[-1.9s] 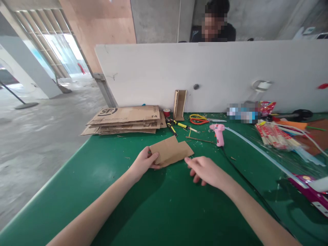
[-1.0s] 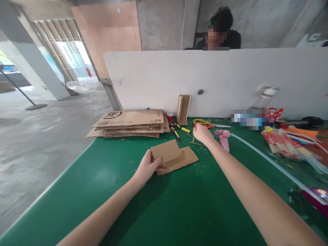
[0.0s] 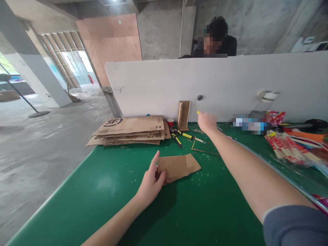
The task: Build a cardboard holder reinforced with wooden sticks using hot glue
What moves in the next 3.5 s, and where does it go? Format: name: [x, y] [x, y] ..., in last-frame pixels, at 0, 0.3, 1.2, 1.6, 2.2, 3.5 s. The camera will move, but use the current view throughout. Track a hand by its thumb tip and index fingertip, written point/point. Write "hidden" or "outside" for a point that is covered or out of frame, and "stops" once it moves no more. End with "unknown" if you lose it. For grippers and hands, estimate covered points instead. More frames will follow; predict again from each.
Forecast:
squarish cardboard piece: [172, 166] [158, 151] [176, 162] [177, 165] [178, 166] [171, 181]
red and yellow scissors: [202, 115] [191, 116] [173, 150] stops
pink hot glue gun: [226, 144] [226, 144] [226, 144] [222, 132] [233, 126] [239, 126]
left hand: [165, 170]/[157, 153] [150, 160]/[143, 147] [170, 167]/[161, 152] [171, 169]/[163, 154] [170, 170]/[162, 155] unknown
right hand: [199, 117]/[200, 117] [190, 124]/[189, 119] [223, 155]/[232, 161] [228, 141]/[229, 143] [235, 136]/[234, 138] [239, 137]/[238, 138]

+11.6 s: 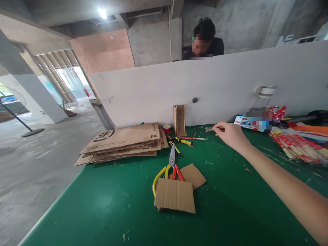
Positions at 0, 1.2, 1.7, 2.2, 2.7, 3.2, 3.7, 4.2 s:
squarish cardboard piece: [175, 195] [175, 195] [175, 195] [175, 195] [177, 188] [166, 170] [158, 160] [176, 176]
long cardboard strip: [191, 176] [191, 176] [191, 176] [191, 176] [194, 180] [211, 164] [216, 165] [216, 165]
red and yellow scissors: [171, 165] [171, 165] [171, 165] [171, 165] [171, 165] [171, 165] [167, 169] [191, 177]
right hand: [214, 128]/[212, 130] [239, 196]/[225, 187] [226, 194]/[221, 190] [194, 189]/[188, 174] [194, 194]/[195, 180] [217, 168]/[217, 157] [169, 180]/[171, 183] [180, 198]/[186, 196]

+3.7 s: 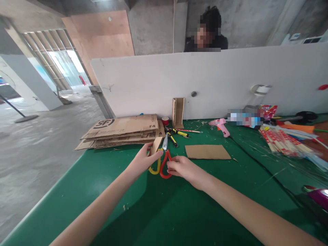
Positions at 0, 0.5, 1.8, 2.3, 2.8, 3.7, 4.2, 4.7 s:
squarish cardboard piece: [156, 146] [172, 158] [169, 142] [169, 142] [170, 143] stops
red and yellow scissors: [164, 154] [185, 160] [199, 158] [199, 158] stops
left hand: [163, 150]/[156, 145] [176, 164]/[169, 140] [166, 146]/[158, 142] [167, 146]/[166, 143] [169, 150]/[169, 147] stops
right hand: [165, 162]/[167, 165] [174, 176]/[179, 175] [201, 173]/[197, 166] [202, 172]/[197, 164] [200, 171]/[203, 169] [200, 170]/[204, 169] [200, 171]/[206, 171] [200, 173]/[208, 174]

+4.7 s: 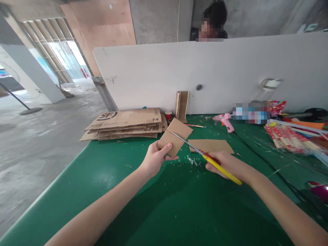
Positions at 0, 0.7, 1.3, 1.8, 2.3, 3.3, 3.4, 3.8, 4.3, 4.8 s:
squarish cardboard piece: [174, 138] [174, 142] [174, 146] [175, 146] [175, 145] [175, 147] [174, 147] [176, 146] [177, 147] [174, 173]
small cardboard offcut: hidden [184, 131] [187, 132] [188, 132] [188, 129] [188, 131] [188, 131] [186, 131] [187, 132] [192, 149]
left hand: [173, 144]/[172, 141] [175, 145]/[171, 142] [178, 149]/[176, 145] [177, 148]/[175, 146] [177, 148]/[175, 145] [176, 149]/[174, 144] [176, 149]/[174, 144] [177, 148]/[175, 143] [178, 149]/[175, 145] [175, 172]/[176, 161]
right hand: [203, 165]/[211, 167] [202, 170]/[204, 166] [198, 166]/[209, 168] [199, 164]/[213, 169] [200, 165]/[215, 169] [198, 165]/[213, 171] [198, 165]/[211, 172] [197, 167]/[207, 175] [194, 165]/[209, 172] [199, 156]/[209, 162]

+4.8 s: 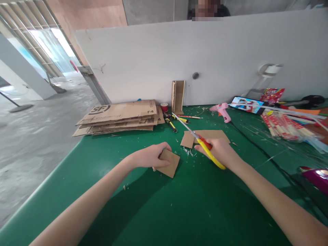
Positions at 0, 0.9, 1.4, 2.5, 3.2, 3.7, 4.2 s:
squarish cardboard piece: [169, 163] [172, 171] [172, 171] [172, 171] [172, 171] [178, 171] [180, 158]
long cardboard strip: [210, 136] [210, 136] [210, 136] [210, 136] [202, 139] stops
red and yellow scissors: [198, 139] [213, 129] [212, 129] [210, 130] [215, 128] [209, 130] [209, 129]
small cardboard offcut: [188, 139] [189, 142] hidden [143, 135] [123, 142] [116, 147] [116, 147]
left hand: [170, 162]/[171, 152] [184, 154]/[197, 140] [190, 150]/[204, 142] [143, 137]/[152, 129] [120, 142]/[126, 138] [182, 174]/[182, 158] [184, 149]/[180, 140]
right hand: [195, 146]/[205, 151] [213, 135]/[219, 135] [213, 135]/[219, 136] [210, 137]/[217, 137] [216, 135]/[222, 134] [208, 138]/[215, 137] [209, 136]/[216, 137]

